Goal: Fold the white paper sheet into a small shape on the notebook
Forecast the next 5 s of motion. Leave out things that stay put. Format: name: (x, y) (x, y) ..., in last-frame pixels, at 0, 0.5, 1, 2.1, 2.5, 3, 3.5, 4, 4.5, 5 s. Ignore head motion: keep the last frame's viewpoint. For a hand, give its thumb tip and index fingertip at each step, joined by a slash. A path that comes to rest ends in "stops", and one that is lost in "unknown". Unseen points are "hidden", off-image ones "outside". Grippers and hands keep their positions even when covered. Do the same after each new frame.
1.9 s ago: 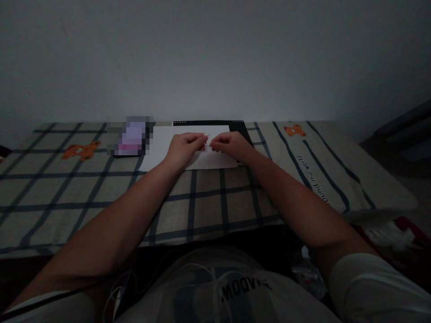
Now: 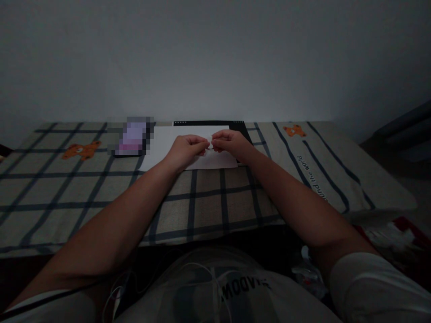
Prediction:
small folded white paper piece: (210, 144) (211, 145) (211, 143) (212, 144) (234, 126) (251, 129) hidden hidden hidden hidden
white lined paper sheet: (189, 148) (189, 148) (189, 148) (189, 148) (189, 148) (189, 148) (184, 141) (186, 135) (191, 133) (200, 137)
left hand: (211, 144)/(208, 147) (211, 142)/(209, 145) (213, 145)/(211, 145) (210, 142)/(208, 144) (216, 158)/(215, 149) (216, 168)/(218, 160) (214, 159)/(215, 160) (210, 147)/(212, 147) (212, 145)/(210, 146) (206, 137)/(202, 140)
right hand: (211, 143)/(211, 141) (210, 145)/(212, 144) (212, 141)/(210, 142) (210, 144)/(213, 145) (234, 127)/(234, 127) (254, 129)/(252, 130) (239, 127)/(237, 127) (226, 148)/(226, 148) (223, 140)/(231, 144) (225, 133)/(228, 134)

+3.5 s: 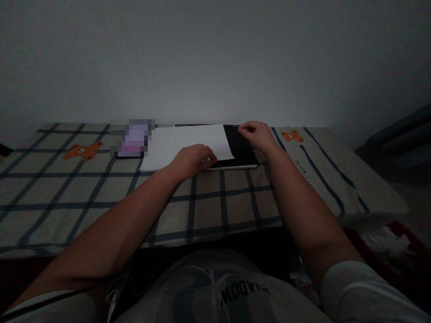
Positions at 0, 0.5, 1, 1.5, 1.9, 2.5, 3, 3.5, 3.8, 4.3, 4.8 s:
white lined paper sheet: (187, 144) (188, 138) (193, 136) (202, 141) (215, 136) (215, 142) (220, 135) (214, 146) (209, 152) (215, 145) (217, 146)
left hand: (214, 162)/(215, 163) (210, 150)/(212, 150) (213, 148)/(210, 149) (207, 141)/(203, 143) (192, 135)/(186, 126) (180, 121)/(191, 119) (212, 138)/(203, 126) (205, 123)/(200, 123) (200, 130)/(198, 132) (198, 127)/(202, 132) (208, 145)/(207, 141)
right hand: (239, 131)/(237, 131) (226, 151)/(226, 151) (224, 143)/(231, 148) (226, 137)/(228, 138) (231, 123)/(236, 127) (221, 127)/(224, 131) (223, 126)/(224, 129) (229, 126)/(234, 124) (226, 123)/(227, 129) (230, 129)/(231, 132) (232, 135)/(233, 137)

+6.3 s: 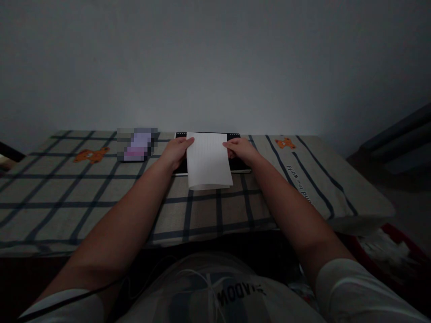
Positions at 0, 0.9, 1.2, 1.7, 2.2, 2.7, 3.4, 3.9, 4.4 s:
white lined paper sheet: (209, 161) (209, 161) (209, 161) (209, 161) (213, 159) (212, 159) (216, 156) (212, 154) (209, 150)
right hand: (222, 144)/(224, 149) (225, 142)/(225, 147) (225, 143)/(225, 147) (225, 143)/(225, 148) (228, 142)/(229, 146) (227, 143)/(227, 146) (229, 139)/(229, 142) (229, 136)/(228, 138) (224, 143)/(226, 144)

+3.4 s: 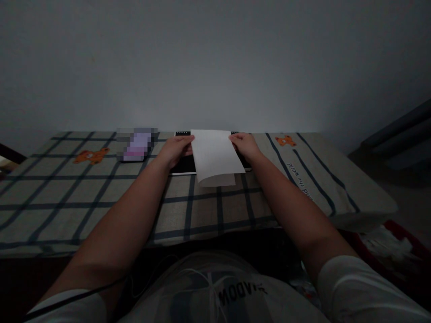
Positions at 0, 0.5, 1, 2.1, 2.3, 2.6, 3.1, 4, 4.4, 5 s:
white lined paper sheet: (216, 155) (212, 153) (209, 149) (207, 142) (208, 141) (208, 139) (204, 135) (207, 130) stops

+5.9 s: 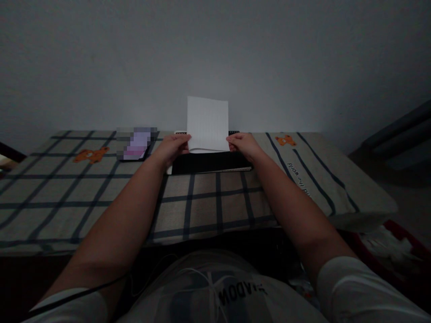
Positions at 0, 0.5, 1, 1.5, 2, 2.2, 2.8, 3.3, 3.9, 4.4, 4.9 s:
white lined paper sheet: (208, 125) (206, 121) (209, 124) (209, 117) (208, 117) (207, 116) (208, 113) (209, 116) (209, 114) (211, 111) (205, 123)

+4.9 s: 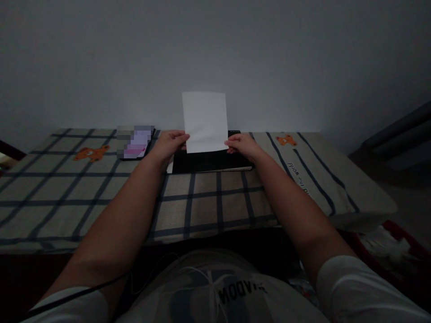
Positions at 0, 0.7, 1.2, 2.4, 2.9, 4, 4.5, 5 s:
white lined paper sheet: (205, 122) (204, 126) (203, 126) (205, 133) (205, 136) (208, 154) (209, 157) (209, 162)

